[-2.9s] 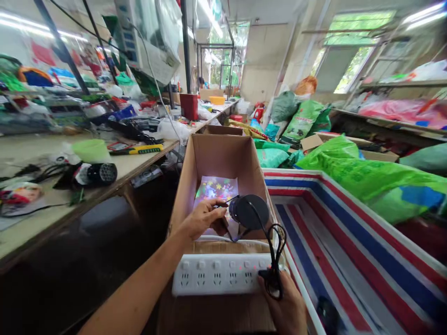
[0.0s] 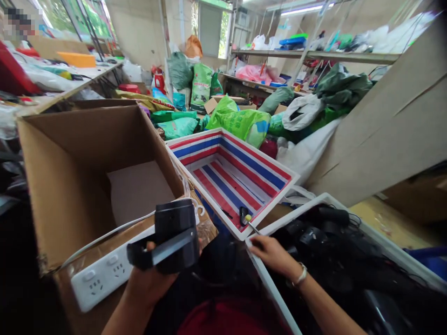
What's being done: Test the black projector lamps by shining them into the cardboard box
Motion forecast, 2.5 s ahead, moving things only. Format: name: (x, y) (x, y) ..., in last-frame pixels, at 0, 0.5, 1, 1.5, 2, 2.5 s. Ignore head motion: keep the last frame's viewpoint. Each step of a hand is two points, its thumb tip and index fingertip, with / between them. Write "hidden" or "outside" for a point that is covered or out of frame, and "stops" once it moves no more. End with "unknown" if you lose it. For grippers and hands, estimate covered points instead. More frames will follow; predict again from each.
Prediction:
black projector lamp: (175, 234) (253, 241) (256, 250) (256, 248) (240, 244) (239, 241)
small mallet with yellow and black head: (251, 224) (267, 221) (284, 239) (285, 241) (288, 233) (281, 234)
left hand: (154, 236)/(185, 229) (252, 251)/(246, 241) (256, 259)/(250, 253) (253, 261)/(249, 256) (229, 238)/(245, 254) (227, 240)/(239, 246)
right hand: (251, 251)/(248, 248) (277, 242)/(272, 238) (298, 267)/(290, 247) (303, 269)/(300, 248) (297, 257)/(295, 241) (286, 258)/(283, 247)

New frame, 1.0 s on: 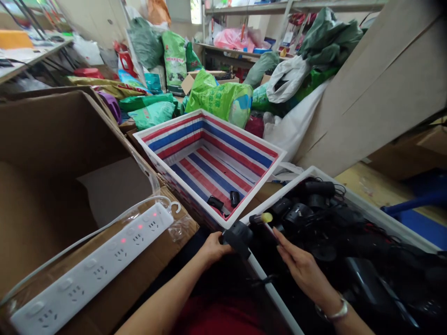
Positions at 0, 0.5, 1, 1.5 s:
black projector lamp: (239, 238) (239, 236) (220, 237) (217, 235)
left hand: (239, 249)/(234, 242) (236, 251)/(233, 245) (206, 233)/(226, 245) (201, 238)/(218, 239)
right hand: (280, 251)/(273, 231) (285, 253)/(282, 231) (279, 242)/(278, 224) (267, 245)/(266, 232)

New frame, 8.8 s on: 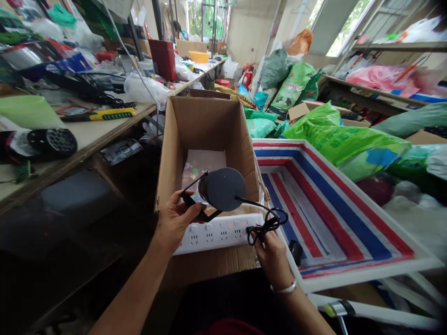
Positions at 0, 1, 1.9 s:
black projector lamp: (222, 190) (193, 186) (200, 193)
left hand: (202, 203)/(192, 194) (185, 191)/(178, 181) (187, 196)/(181, 187)

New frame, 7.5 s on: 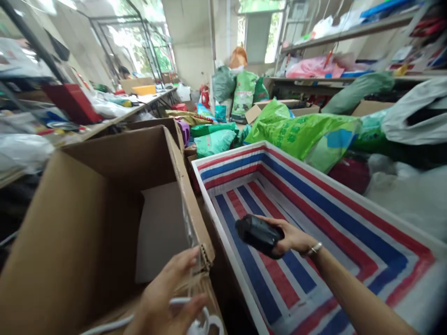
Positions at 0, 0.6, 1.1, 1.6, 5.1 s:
black projector lamp: (261, 235) outside outside outside (25, 312)
left hand: (202, 298)/(198, 250) outside unknown
right hand: (274, 253)/(255, 220) outside/(217, 301) outside outside unknown

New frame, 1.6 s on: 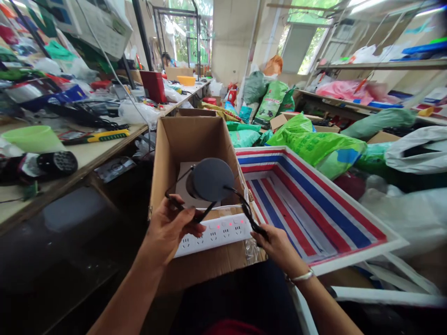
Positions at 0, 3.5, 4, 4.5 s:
black projector lamp: (211, 181) (187, 185) (192, 188) (208, 197)
left hand: (197, 209)/(182, 204) (184, 192)/(178, 196) (185, 195)/(179, 197) (200, 215)/(197, 212)

